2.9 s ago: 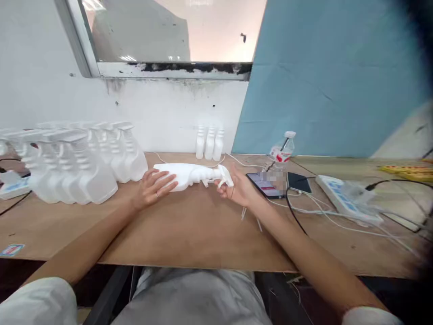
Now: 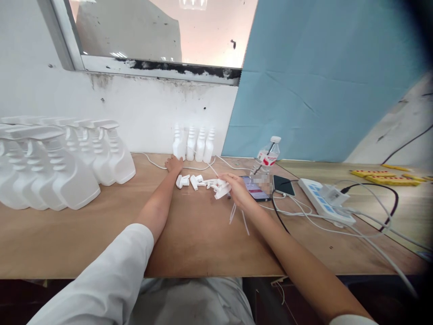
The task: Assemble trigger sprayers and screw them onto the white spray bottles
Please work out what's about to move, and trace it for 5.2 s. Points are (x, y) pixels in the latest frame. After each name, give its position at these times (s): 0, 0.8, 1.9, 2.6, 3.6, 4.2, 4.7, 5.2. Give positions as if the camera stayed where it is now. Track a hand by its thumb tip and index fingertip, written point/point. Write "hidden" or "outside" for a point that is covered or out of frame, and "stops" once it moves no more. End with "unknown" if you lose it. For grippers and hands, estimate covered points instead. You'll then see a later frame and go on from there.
white trigger sprayer head: (221, 189) (220, 186) (200, 193) (205, 201) (193, 189) (188, 197) stops
thin plastic dip tube: (212, 169) (214, 169) (234, 157) (262, 158) hidden hidden hidden hidden
small screwdriver-like pick tool: hidden hidden hidden hidden (228, 192) (225, 180) (213, 194) (215, 186)
left hand: (181, 157)/(175, 157) (184, 154)/(180, 154) (199, 187)/(197, 189) (206, 193)/(206, 193) (192, 180)/(197, 182) (198, 184)/(192, 183) (198, 183)/(194, 184) (199, 187)/(196, 188)
right hand: (219, 177)/(218, 177) (219, 175)/(220, 172) (205, 184)/(207, 188) (219, 173)/(222, 178) (232, 189)/(223, 190) (212, 181)/(213, 183) (200, 194)/(200, 198) (202, 189)/(205, 194)

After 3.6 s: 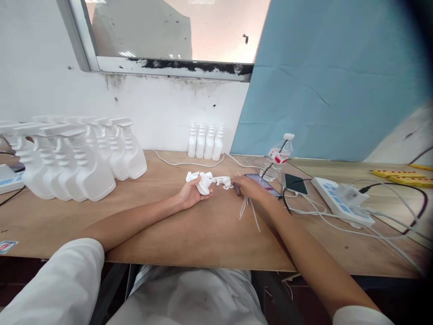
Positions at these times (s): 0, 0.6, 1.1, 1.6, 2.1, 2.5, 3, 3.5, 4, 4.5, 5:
white trigger sprayer head: (204, 185) (198, 192) (200, 192) (197, 193) (195, 189) (198, 188) (210, 191) stops
small screwdriver-like pick tool: (238, 190) (237, 177) (225, 190) (226, 182) (221, 194) (232, 181) (241, 173) (242, 172) (237, 175) (239, 175) (234, 178)
white plastic bottle: (94, 176) (94, 176) (94, 176) (94, 176) (94, 176) (94, 176) (94, 176) (94, 176) (94, 176) (95, 176) (129, 171)
white trigger sprayer head: (72, 135) (72, 135) (72, 135) (72, 135) (72, 135) (72, 135) (72, 135) (72, 135) (72, 135) (78, 134) (131, 155)
left hand: (203, 176)/(208, 178) (209, 180)/(202, 180) (209, 180)/(205, 181) (210, 183)/(207, 184) (206, 178)/(204, 186) (204, 174)/(203, 180) (211, 186)/(211, 189) (213, 191)/(214, 191) (78, 113)/(61, 115) (86, 125)/(72, 126) unknown
right hand: (242, 186)/(233, 187) (224, 177)/(225, 179) (212, 190)/(211, 194) (214, 185)/(216, 189) (208, 195)/(202, 192) (219, 179)/(213, 177) (233, 176)/(232, 183) (232, 175)/(230, 181) (230, 175)/(230, 185) (231, 171)/(230, 177) (225, 175)/(226, 181)

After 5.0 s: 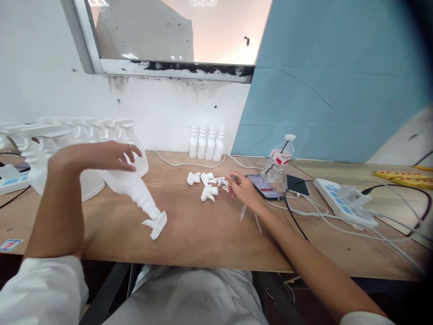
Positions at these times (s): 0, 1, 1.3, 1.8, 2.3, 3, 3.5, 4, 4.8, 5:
small screwdriver-like pick tool: (235, 179) (238, 180) (224, 183) (256, 173) (238, 181) (234, 183) (232, 183) (237, 177) (219, 198) (214, 201)
white plastic bottle: (131, 172) (184, 165) (188, 172) (180, 155) (183, 147) (186, 145) stops
white trigger sprayer head: (138, 158) (226, 195) (224, 182) (259, 164) (237, 174) (232, 177) (229, 178) (219, 177) (203, 186) (203, 189)
thin plastic dip tube: hidden hidden hidden (243, 153) (225, 164) (217, 167) (216, 167) (223, 162) (254, 218) (229, 228)
right hand: (226, 176)/(227, 182) (217, 185)/(217, 182) (214, 185)/(217, 181) (254, 163)/(254, 160) (233, 174)/(232, 169) (227, 178)/(228, 173) (224, 178)/(226, 174) (227, 176)/(230, 177) (212, 193)/(208, 193) (211, 194)/(205, 194)

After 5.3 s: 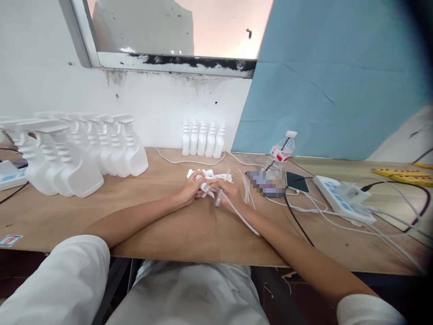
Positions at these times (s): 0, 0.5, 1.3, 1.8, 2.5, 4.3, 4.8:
small screwdriver-like pick tool: (220, 196) (247, 178) (230, 184) (221, 193) (230, 185) (246, 179) (243, 179)
white trigger sprayer head: (205, 187) (196, 181) (200, 184) (201, 182) (201, 187) (192, 191) (192, 191)
thin plastic dip tube: (241, 216) (253, 197) hidden hidden hidden hidden hidden
white plastic bottle: (82, 173) (82, 173) (82, 173) (82, 173) (82, 173) (82, 173) (124, 185)
white trigger sprayer head: (52, 129) (52, 129) (52, 129) (52, 129) (52, 129) (52, 129) (112, 135)
left hand: (207, 178)/(202, 176) (203, 175)/(199, 170) (205, 177)/(203, 177) (205, 176)/(203, 175) (207, 180)/(205, 180) (172, 121)/(170, 121) unknown
right hand: (213, 186)/(209, 188) (249, 172)/(240, 171) (214, 183)/(216, 184) (210, 189)/(213, 194) (213, 180)/(219, 189) (233, 171)/(230, 182) (230, 172)/(229, 184)

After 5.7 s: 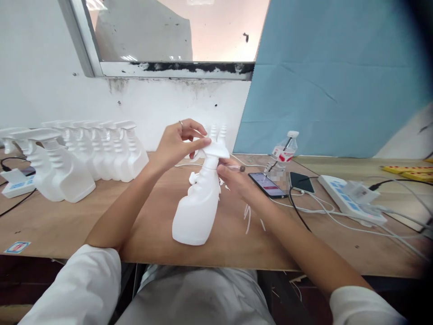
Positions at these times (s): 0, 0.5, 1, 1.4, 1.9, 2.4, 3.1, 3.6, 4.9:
small screwdriver-like pick tool: (235, 168) (250, 168) (244, 175) (252, 173) (263, 170) (274, 168) hidden hidden (251, 175)
white plastic bottle: (198, 208) (203, 194) (193, 197) (194, 192) (189, 172) (174, 145) (179, 142) stops
white trigger sprayer head: (215, 149) (236, 150) (233, 157) (232, 154) (249, 151) (265, 144) (256, 150) (247, 153) (230, 172)
thin plastic dip tube: hidden hidden hidden hidden hidden (232, 167) (233, 175) (234, 200) (256, 214)
left hand: (209, 140)/(203, 136) (191, 193)/(206, 182) (184, 189)/(197, 179) (185, 188)/(200, 181) (187, 159)/(194, 162) (168, 145)/(167, 148) (182, 162)/(179, 156) (182, 160)/(181, 154) (233, 203)/(236, 195)
right hand: (215, 167)/(209, 164) (231, 157)/(228, 160) (227, 169)/(223, 167) (228, 167)/(224, 162) (241, 162)/(240, 153) (257, 157)/(257, 154) (253, 161)/(250, 159) (252, 159)/(250, 167) (238, 172)/(236, 172)

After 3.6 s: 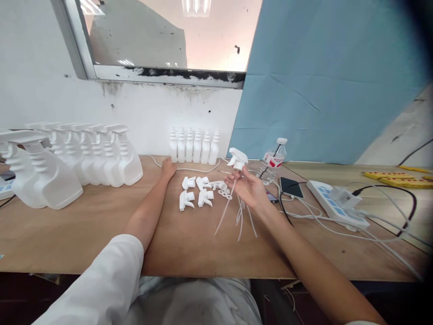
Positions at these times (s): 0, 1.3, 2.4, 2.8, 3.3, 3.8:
small screwdriver-like pick tool: hidden (242, 180) (232, 198) (237, 193) (232, 192) (227, 193)
white trigger sprayer head: (237, 159) (221, 177) (204, 192) (205, 193) (204, 195) (200, 194)
thin plastic dip tube: (225, 206) (246, 219) hidden hidden hidden hidden
left hand: (175, 165)/(174, 158) (224, 209)/(228, 201) (203, 182)/(203, 185) (208, 187)/(205, 187) (206, 189)/(206, 187) (202, 185)/(204, 194)
right hand: (242, 165)/(240, 172) (230, 177)/(227, 177) (219, 189)/(216, 195) (224, 189)/(221, 193) (224, 188)/(225, 191) (215, 187)/(211, 187)

